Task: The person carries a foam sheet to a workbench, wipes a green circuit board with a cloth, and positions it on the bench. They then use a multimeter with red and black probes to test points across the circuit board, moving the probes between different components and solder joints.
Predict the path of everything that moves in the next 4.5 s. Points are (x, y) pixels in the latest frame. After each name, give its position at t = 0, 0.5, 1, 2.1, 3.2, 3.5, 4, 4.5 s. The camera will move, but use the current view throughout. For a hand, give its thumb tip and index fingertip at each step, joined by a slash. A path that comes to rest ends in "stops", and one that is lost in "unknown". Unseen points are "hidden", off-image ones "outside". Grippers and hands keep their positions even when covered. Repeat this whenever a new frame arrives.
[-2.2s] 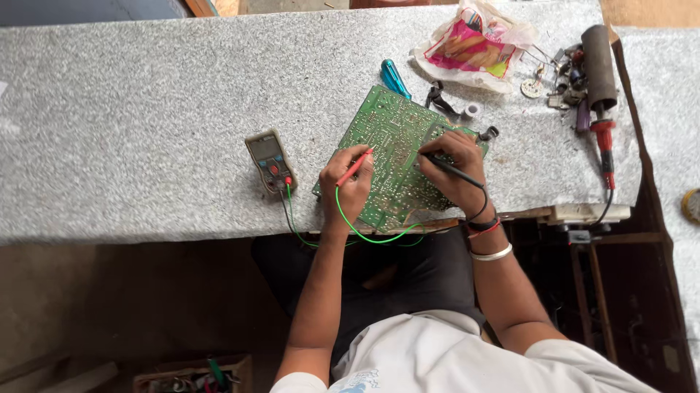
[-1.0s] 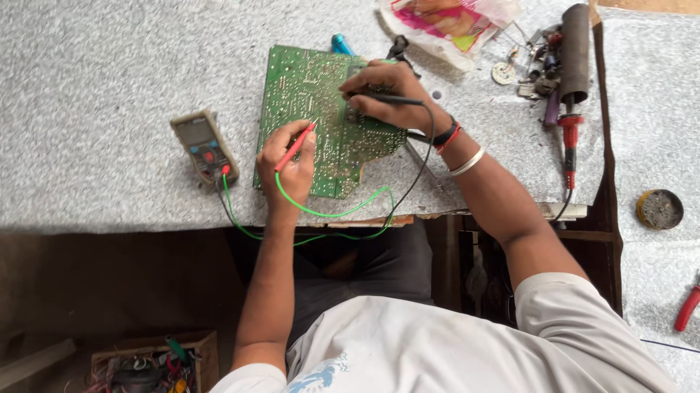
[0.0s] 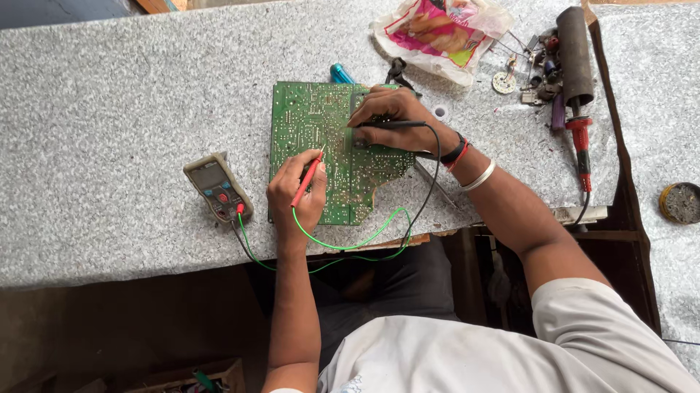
red multimeter probe with green lead: (307, 180) (309, 184) (309, 187) (308, 189) (293, 192) (295, 192) (307, 187) (303, 103)
black multimeter probe: (390, 124) (396, 131) (394, 140) (390, 137) (372, 141) (377, 144) (386, 140) (390, 135)
left hand: (320, 165)/(317, 152) (320, 168)/(316, 156) (322, 168)/(317, 158) (320, 171)/(317, 159) (311, 175)/(307, 164) (312, 173)/(310, 162) (320, 170)/(319, 156) (330, 105)/(329, 98)
right hand: (359, 136)/(355, 126) (364, 142)/(361, 135) (362, 152)/(360, 146) (358, 153)/(352, 142) (349, 159)/(344, 149) (352, 162)/(346, 154) (359, 158)/(352, 148) (362, 154)/(353, 144)

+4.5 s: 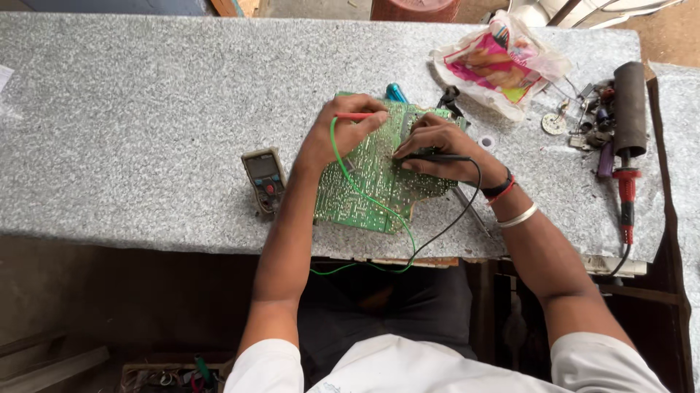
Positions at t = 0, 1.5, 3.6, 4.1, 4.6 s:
green circuit board: (378, 164) (378, 164) (386, 168) (390, 181) (389, 181)
red multimeter probe with green lead: (358, 116) (354, 132) hidden (345, 125) (348, 126)
black multimeter probe: (435, 157) (445, 160) (452, 132) (433, 139) (428, 140)
left hand: (383, 121)/(382, 115) (378, 131)/(376, 129) unknown
right hand: (406, 171)/(398, 160) (409, 169)/(408, 158) (433, 129)/(429, 126) (421, 140)/(415, 130) (413, 142)/(409, 134)

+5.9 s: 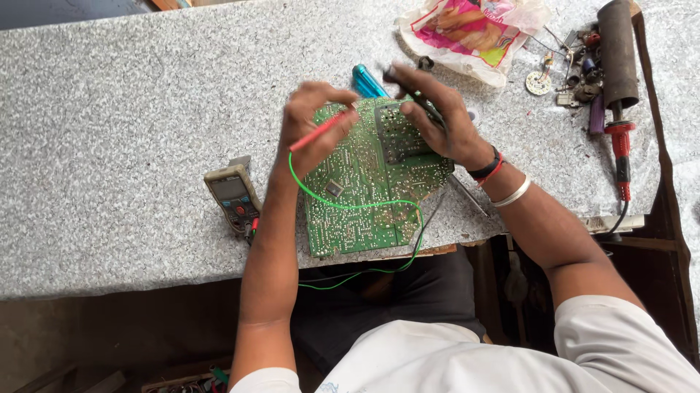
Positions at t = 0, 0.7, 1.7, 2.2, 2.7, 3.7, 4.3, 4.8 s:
red multimeter probe with green lead: (319, 130) (308, 133) (330, 140) (330, 137) (290, 126) hidden (314, 129) (312, 131)
black multimeter probe: (418, 98) (411, 115) (423, 116) (421, 116) (441, 96) (416, 118) (408, 123) (409, 123)
left hand: (354, 116)/(351, 102) (352, 113)/(355, 113) (370, 121)/(365, 118) (371, 121)/(365, 116) (324, 88)/(328, 95) unknown
right hand: (403, 110)/(394, 75) (400, 130)/(388, 105) (400, 128)/(396, 111) (398, 127)/(394, 111) (412, 100)/(412, 85) (402, 124)/(394, 111) (394, 131)/(385, 116) (401, 131)/(390, 118)

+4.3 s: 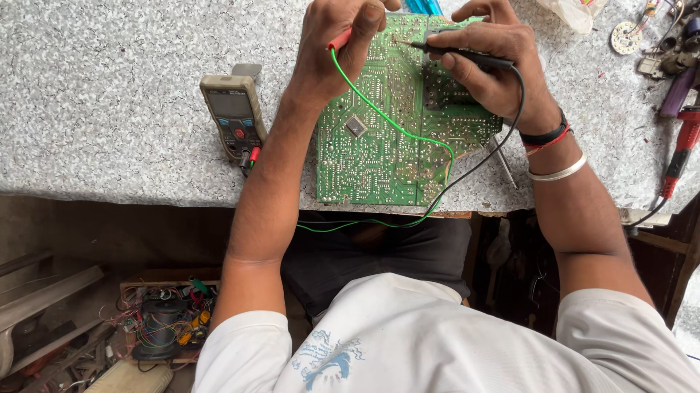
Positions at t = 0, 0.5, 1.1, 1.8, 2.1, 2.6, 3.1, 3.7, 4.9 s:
green circuit board: (402, 110) (402, 111) (403, 112) (405, 113) (408, 118) (416, 121) stops
red multimeter probe with green lead: (342, 39) (341, 41) (341, 41) (362, 31) (382, 17) (406, 52) (427, 34) (420, 22) (430, 15)
black multimeter probe: (463, 55) (460, 55) (462, 55) (462, 53) (491, 24) (487, 56) (500, 43) (501, 35) (503, 30)
left hand: (374, 7)/(389, 5) (372, 13)/(390, 8) (373, 13)/(388, 9) (390, 17)/outside (397, 34)/(404, 7) (390, 62)/(398, 39) (381, 42)/(383, 24) (379, 22)/(368, 10) (393, 22)/outside
right hand: (441, 62)/(436, 39) (447, 65)/(438, 44) (446, 64)/(436, 43) (441, 63)/(433, 37) (474, 33)/outside (454, 70)/(453, 27) (469, 52)/(465, 28) (473, 44)/(464, 20) (477, 37)/(468, 18)

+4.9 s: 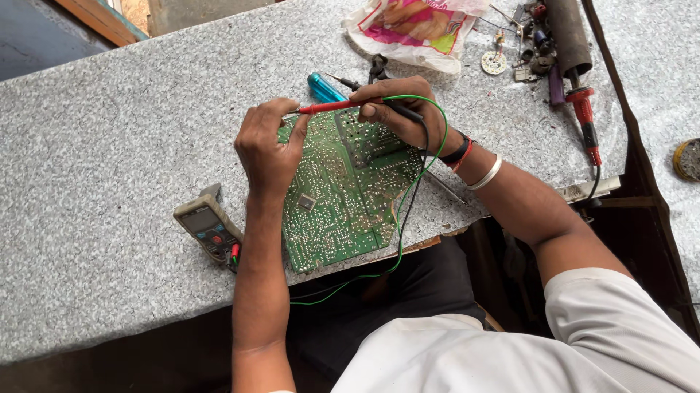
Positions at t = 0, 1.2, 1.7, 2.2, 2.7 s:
red multimeter probe with green lead: (328, 107) (338, 127) (338, 132) (254, 123) (266, 130)
black multimeter probe: (381, 99) (372, 122) (372, 128) (390, 87) (376, 112)
left hand: (307, 119)/(295, 107) (323, 135)/(322, 108) (334, 139)/(331, 121) (242, 104)/(272, 90) (244, 109)/(290, 111)
right hand: (364, 110)/(354, 101) (358, 140)/(347, 126) (358, 146)/(341, 128) (399, 79)/(361, 69) (366, 121)/(363, 110)

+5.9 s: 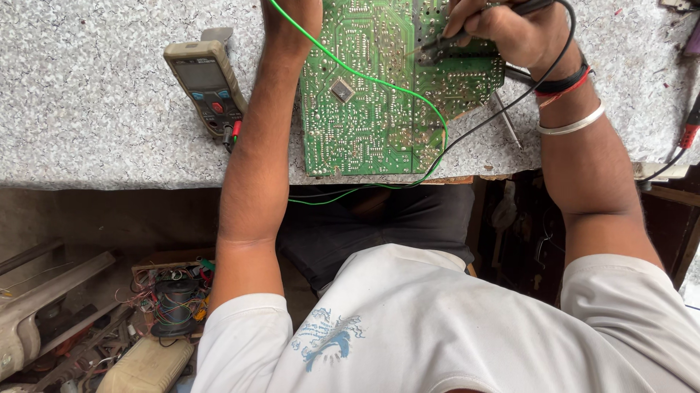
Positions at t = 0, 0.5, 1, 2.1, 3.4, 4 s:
green circuit board: (392, 76) (391, 74) (391, 73) (392, 74) (387, 77) (396, 27)
black multimeter probe: (481, 27) (474, 33) (470, 37) (470, 36) outside outside
right hand: (477, 25)/(457, 34) (463, 32)/(448, 40) (458, 40)/(441, 43) (426, 64)/(423, 51) outside outside

